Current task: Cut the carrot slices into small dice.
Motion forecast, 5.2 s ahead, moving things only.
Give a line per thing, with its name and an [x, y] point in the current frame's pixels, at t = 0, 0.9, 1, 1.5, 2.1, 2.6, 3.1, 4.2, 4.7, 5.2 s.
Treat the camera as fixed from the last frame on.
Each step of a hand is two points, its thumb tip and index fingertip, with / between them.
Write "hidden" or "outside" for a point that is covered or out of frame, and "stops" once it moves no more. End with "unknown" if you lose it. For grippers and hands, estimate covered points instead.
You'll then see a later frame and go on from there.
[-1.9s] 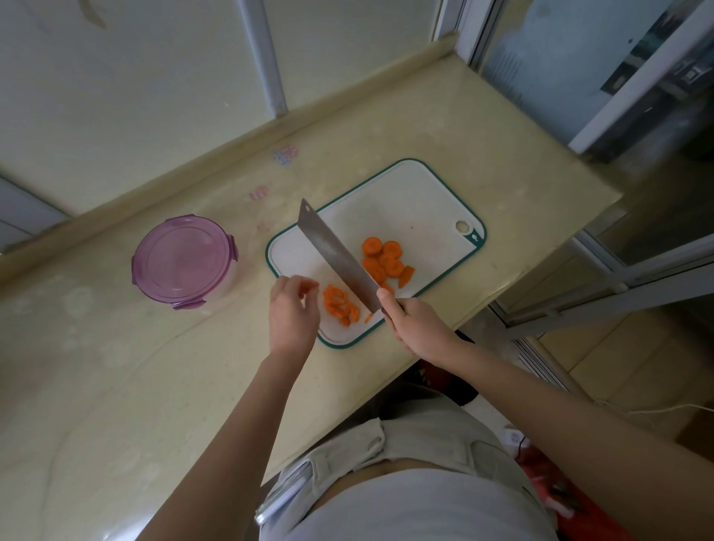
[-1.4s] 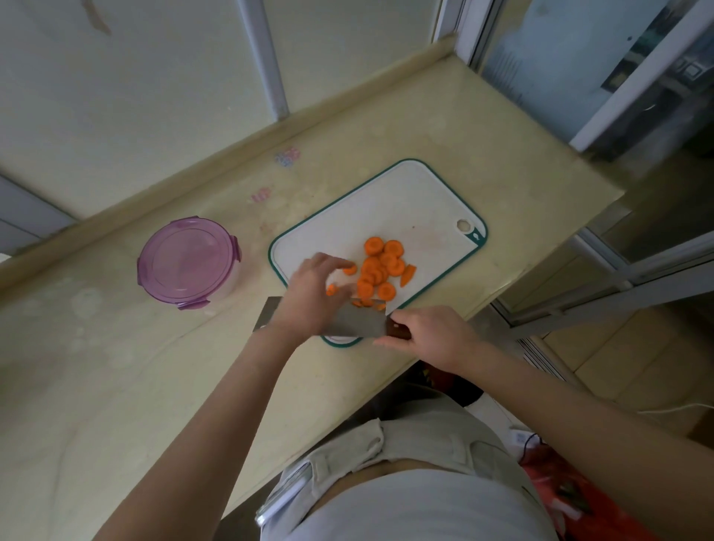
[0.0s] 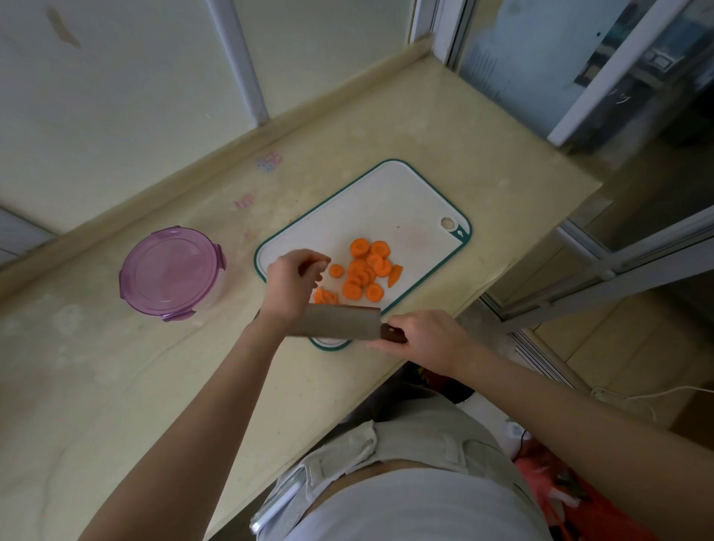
steel cleaver with brown handle: [337, 322] [341, 267] [342, 264] [346, 261] [338, 267] [333, 269] [331, 267] [325, 269] stops
pile of chopped carrot pieces: [326, 298] [338, 315] [339, 315] [337, 312] [334, 309] stops
left hand: [318, 263]/[327, 264] [328, 306]/[335, 303] [329, 307]/[337, 301] [346, 303]/[341, 295] [342, 311]/[331, 287] [337, 299]/[327, 292] [335, 304]/[323, 289] [337, 315]/[325, 295] [332, 305]/[328, 298] [331, 305]/[327, 301]
right hand: [369, 339]/[399, 338] [370, 296]/[381, 332] [372, 295]/[380, 330] [373, 294]/[382, 329] [367, 300]/[375, 334] [361, 292]/[371, 329] [360, 292]/[374, 330] [351, 291]/[372, 327] [350, 294]/[375, 329] [352, 298]/[374, 331]

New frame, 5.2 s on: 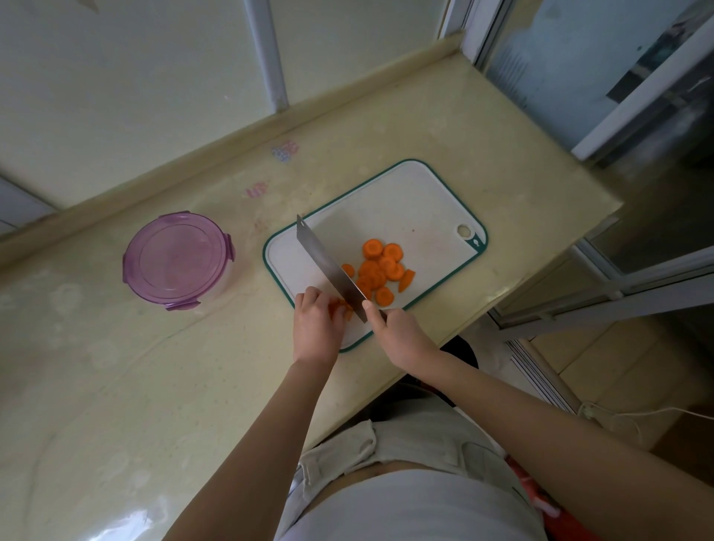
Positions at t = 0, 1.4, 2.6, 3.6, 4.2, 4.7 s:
steel cleaver with brown handle: [335, 272] [334, 268] [321, 281] [324, 279] [323, 274] [321, 273]
left hand: [339, 306]/[336, 301] [340, 314]/[335, 303] [328, 309]/[335, 304] [328, 306]/[333, 310] [326, 303]/[330, 300] [331, 322]/[325, 296]
right hand: [363, 302]/[383, 338] [362, 296]/[380, 334] [345, 313]/[363, 346] [353, 307]/[372, 334] [354, 302]/[382, 335] [352, 300]/[380, 337]

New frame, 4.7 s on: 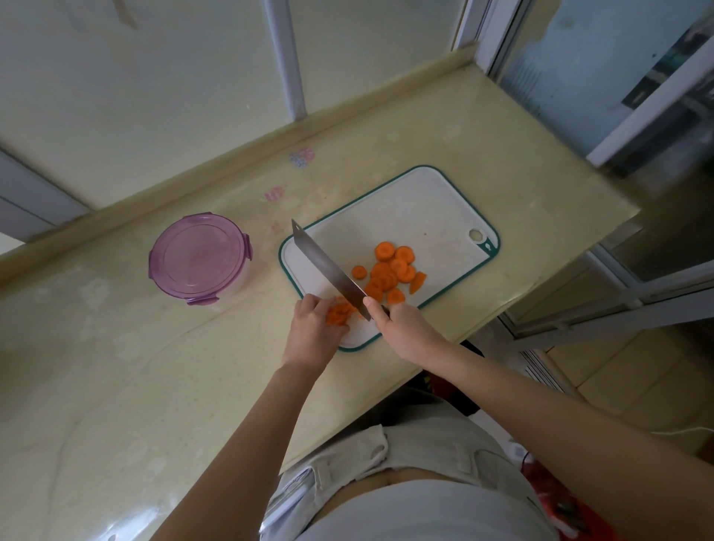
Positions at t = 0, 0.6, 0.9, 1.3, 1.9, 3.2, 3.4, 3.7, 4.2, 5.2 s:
left hand: [343, 321]/[337, 296] [340, 325]/[342, 306] [344, 320]/[343, 302] [342, 311]/[337, 294] [336, 309]/[340, 308] [337, 313]/[338, 315] [337, 309]/[338, 301] [338, 306]/[342, 306] [335, 305]/[336, 302] [337, 305]/[340, 307]
right hand: [364, 299]/[391, 335] [354, 307]/[374, 342] [363, 295]/[389, 328] [364, 295]/[391, 329] [357, 308]/[369, 336] [356, 311]/[375, 344] [365, 306]/[386, 340] [368, 300]/[390, 335] stops

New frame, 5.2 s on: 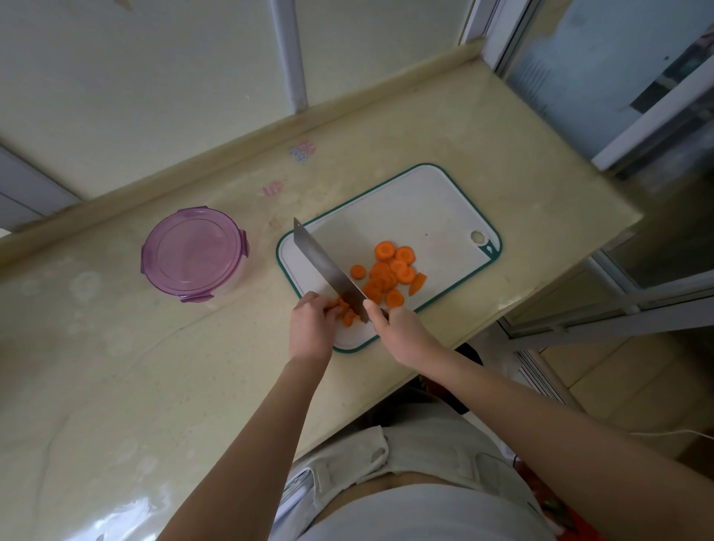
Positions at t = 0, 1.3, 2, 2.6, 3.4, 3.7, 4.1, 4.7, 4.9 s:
left hand: [334, 306]/[338, 308] [334, 305]/[336, 309] [327, 305]/[335, 309] [325, 304]/[335, 307] [325, 321]/[318, 318] [329, 315]/[325, 316] [332, 314]/[327, 314] [333, 314]/[327, 314] [332, 312]/[324, 304]
right hand: [365, 300]/[389, 338] [363, 297]/[385, 332] [363, 305]/[387, 342] [349, 310]/[366, 345] [361, 305]/[383, 343] [358, 307]/[382, 344] [351, 319]/[365, 350] [364, 303]/[384, 344] [361, 306]/[384, 345]

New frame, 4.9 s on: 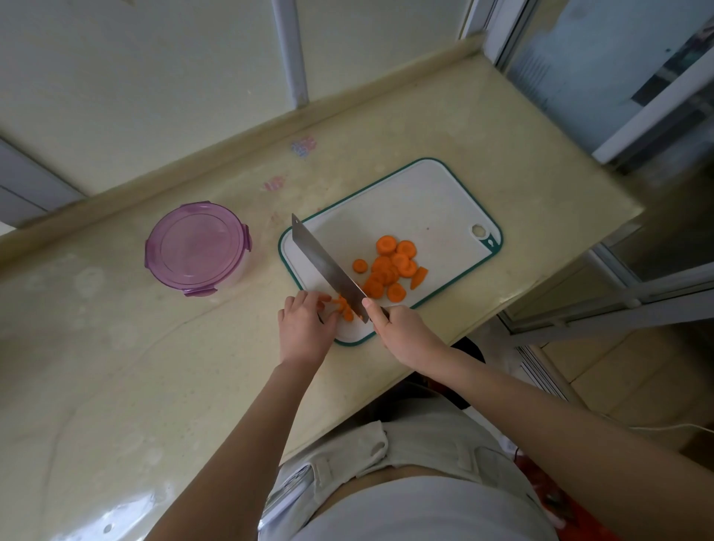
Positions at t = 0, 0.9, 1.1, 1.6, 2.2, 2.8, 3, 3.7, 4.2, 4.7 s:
left hand: [334, 306]/[327, 298] [330, 310]/[333, 306] [341, 316]/[331, 307] [336, 309]/[333, 308] [340, 311]/[338, 307] [336, 309]/[338, 307] [336, 309]/[337, 308] [342, 308]/[336, 309] [336, 298]/[334, 293] [338, 297]/[334, 298]

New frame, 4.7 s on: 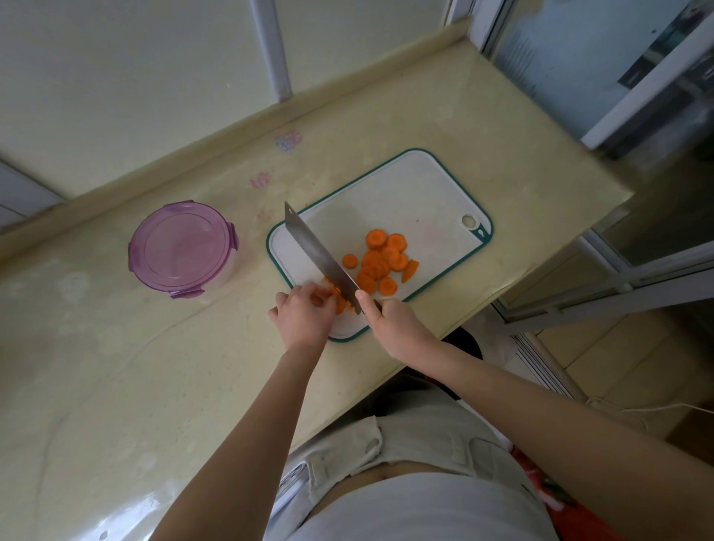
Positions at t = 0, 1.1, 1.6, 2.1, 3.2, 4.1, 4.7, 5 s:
steel cleaver with brown handle: [325, 260] [322, 264] [323, 270] [315, 273] [324, 266] [390, 222] stops
pile of chopped carrot pieces: [336, 298] [332, 302] [331, 302] [333, 293] [341, 294] [371, 283] stops
left hand: [328, 293]/[325, 294] [333, 302]/[330, 303] [330, 301]/[327, 304] [331, 302]/[329, 302] [332, 299]/[329, 302] [370, 279]/[361, 243] [378, 272]/[374, 256] [383, 271]/[379, 255]
right hand: [356, 292]/[379, 330] [355, 294]/[378, 331] [355, 302]/[379, 339] [345, 302]/[369, 339] [352, 298]/[373, 336] [413, 262]/[422, 304] stops

